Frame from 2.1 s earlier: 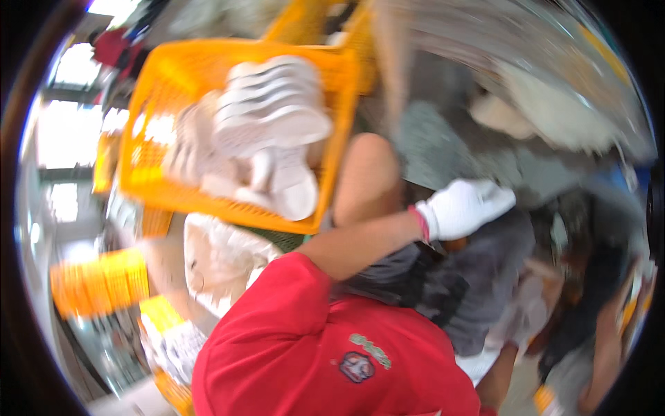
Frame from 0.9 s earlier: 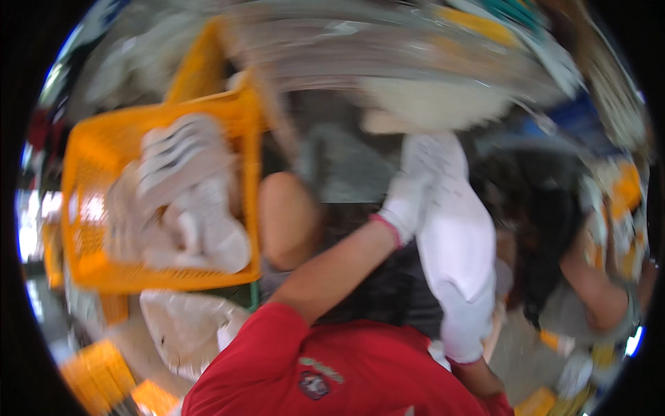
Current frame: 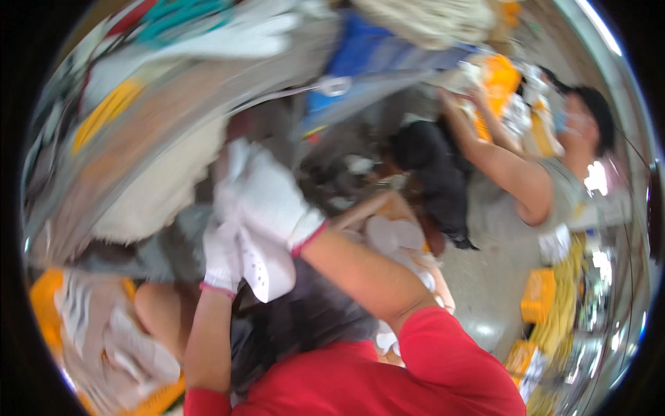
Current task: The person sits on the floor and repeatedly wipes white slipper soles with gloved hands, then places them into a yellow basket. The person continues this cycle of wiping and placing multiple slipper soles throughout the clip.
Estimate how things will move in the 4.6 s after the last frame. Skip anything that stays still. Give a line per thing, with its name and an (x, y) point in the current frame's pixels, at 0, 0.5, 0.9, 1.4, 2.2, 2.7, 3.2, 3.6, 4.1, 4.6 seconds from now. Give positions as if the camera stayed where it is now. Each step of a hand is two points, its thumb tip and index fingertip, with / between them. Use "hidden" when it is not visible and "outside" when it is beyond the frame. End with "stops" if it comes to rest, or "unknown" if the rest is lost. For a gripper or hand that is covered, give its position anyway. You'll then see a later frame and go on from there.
white slipper sole: (255, 234) (266, 165) (241, 233) (231, 237) (241, 257) (224, 239) (205, 211) (244, 262) (246, 255) (260, 259)
left hand: (235, 211)/(237, 201) (233, 160)/(246, 164) (239, 211)/(235, 206) (194, 203)/(227, 190) (206, 187)/(224, 186) (191, 186)/(208, 173) (183, 198)/(202, 186) (216, 199)/(226, 192) (213, 200)/(225, 202) (194, 201)/(213, 183)
right hand: (234, 185)/(250, 170) (258, 185)/(289, 134) (246, 167)/(240, 151) (252, 265)/(220, 249) (213, 270)/(195, 213) (226, 288)/(225, 242) (195, 243)/(205, 217) (209, 283)/(193, 232) (239, 306)/(225, 249) (281, 278)/(278, 240)

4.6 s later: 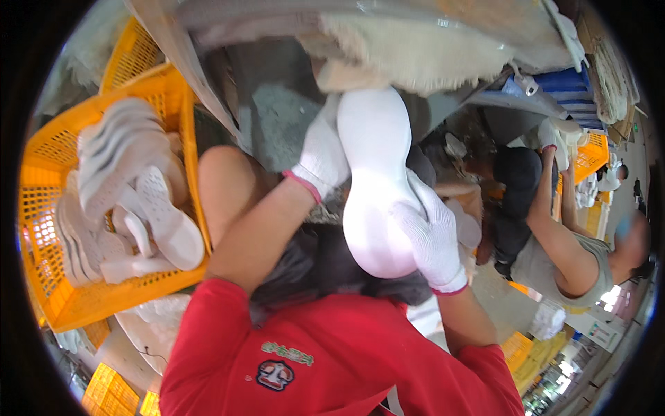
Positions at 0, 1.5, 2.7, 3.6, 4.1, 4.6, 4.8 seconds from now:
white slipper sole: (377, 182) (448, 219) hidden hidden hidden hidden hidden
white slipper sole: (168, 218) (168, 218) (399, 183) (344, 137) (424, 112) (362, 126) (402, 152)
left hand: (334, 91)/(360, 87) (222, 160)/(220, 159) (382, 155)/(381, 148) (367, 127)/(349, 118) (400, 86)/(396, 83) (372, 118)/(350, 97) (411, 101)/(404, 103)
right hand: (396, 210)/(406, 174) (452, 218)/(454, 212) (438, 240)/(445, 217) (415, 77)/(411, 81) (433, 137)/(479, 109) (421, 100)/(427, 89) (415, 96)/(426, 81)

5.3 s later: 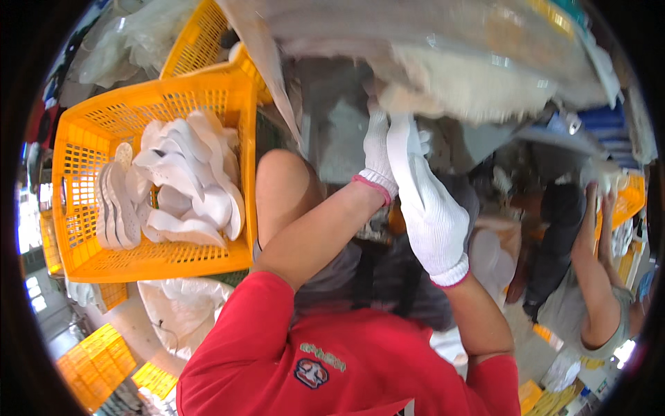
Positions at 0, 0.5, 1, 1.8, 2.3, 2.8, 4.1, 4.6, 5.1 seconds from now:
white slipper sole: (405, 161) (414, 125) (406, 188) (401, 131) (409, 196) (427, 200) (449, 220) (440, 331) hidden
left hand: (386, 101)/(415, 113) (401, 111)/(412, 116) (380, 91)/(414, 104) (365, 102)/(398, 107) (405, 115)/(415, 119) (396, 114)/(421, 120) (401, 128)/(415, 153) (423, 203)/(429, 195) (162, 142)/(161, 144)
right hand: (412, 177)/(404, 141) (396, 142)/(402, 131) (388, 189)/(402, 150) (385, 138)/(389, 128) (387, 185)/(392, 136) (454, 228)/(459, 195) (461, 269)/(478, 243) (433, 347)/(436, 346) (538, 266)/(540, 256)

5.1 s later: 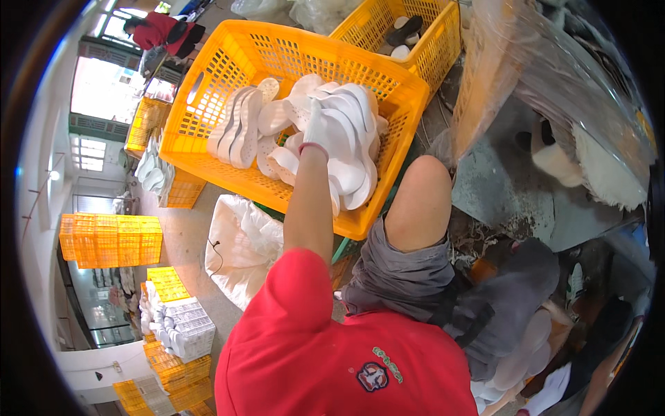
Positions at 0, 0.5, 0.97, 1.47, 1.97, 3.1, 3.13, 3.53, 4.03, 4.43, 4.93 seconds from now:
white slipper sole: (335, 133) (313, 123) (556, 269) (554, 200) (557, 242) (568, 224) (559, 227) (536, 199) (525, 250) (526, 232) (532, 201)
left hand: (323, 95)/(317, 96) (318, 117)/(339, 116) (559, 232)/(559, 230) (529, 181)/(518, 166) (564, 210)/(563, 210) (564, 189)/(572, 207) (560, 186)/(573, 210) (528, 166)/(540, 177) (536, 168)/(550, 187) (525, 161)/(550, 203) (537, 160)/(551, 175)
right hand: (567, 367)/(573, 360) (475, 302)/(511, 266) (526, 324)/(550, 308) (584, 219)/(594, 202) (566, 236)/(578, 221) (546, 274)/(553, 247) (543, 277)/(548, 251) (534, 207)/(546, 179) (513, 229)/(530, 201) (490, 275)/(526, 244) (512, 222)/(534, 203)

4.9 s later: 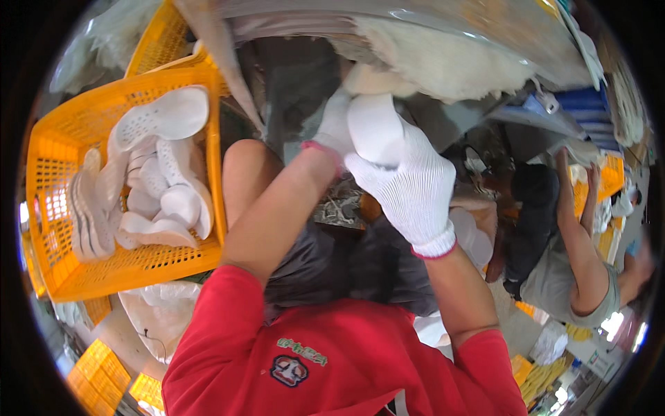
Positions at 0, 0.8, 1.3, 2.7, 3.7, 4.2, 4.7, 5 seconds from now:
white slipper sole: (375, 130) (379, 175) (397, 182) hidden hidden hidden hidden hidden
white slipper sole: (162, 116) (162, 116) (162, 116) (158, 119) (425, 206) (482, 162) (390, 126) (425, 155)
left hand: (362, 83)/(387, 90) (377, 96)/(387, 100) (384, 114)/(388, 104) (158, 124)/(162, 124) (237, 175)/(204, 147) (437, 102)/(442, 114) (366, 129)/(330, 96) (421, 126)/(419, 125)
right hand: (360, 165)/(378, 132) (351, 170)/(361, 106) (423, 205)/(423, 182) (497, 232)/(497, 220) (441, 256)/(440, 225) (490, 206)/(523, 176) (453, 94)/(442, 90) (435, 135)/(433, 124)

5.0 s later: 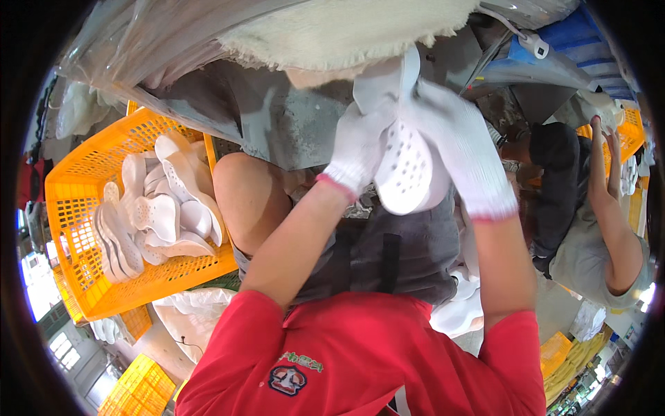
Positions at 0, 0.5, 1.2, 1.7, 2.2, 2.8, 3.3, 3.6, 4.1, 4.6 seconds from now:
white slipper sole: (400, 135) (429, 77) (419, 115) (354, 118) (355, 172) (331, 119) (344, 128) (353, 166) (360, 166) (360, 166)
left hand: (392, 104)/(395, 104) (397, 57)/(404, 61) (407, 85)/(409, 86) (337, 82)/(356, 80) (356, 85)/(367, 87) (330, 65)/(351, 66) (296, 88)/(328, 74) (344, 100)/(352, 88) (323, 93)/(343, 83) (333, 98)/(334, 103)
right hand: (398, 111)/(403, 99) (431, 91)/(462, 61) (431, 162)/(419, 133) (350, 138)/(348, 107) (333, 178)/(343, 112) (319, 153)/(345, 121) (307, 127)/(319, 103) (324, 146)/(326, 114) (391, 205)/(395, 158) (370, 207)/(391, 163)

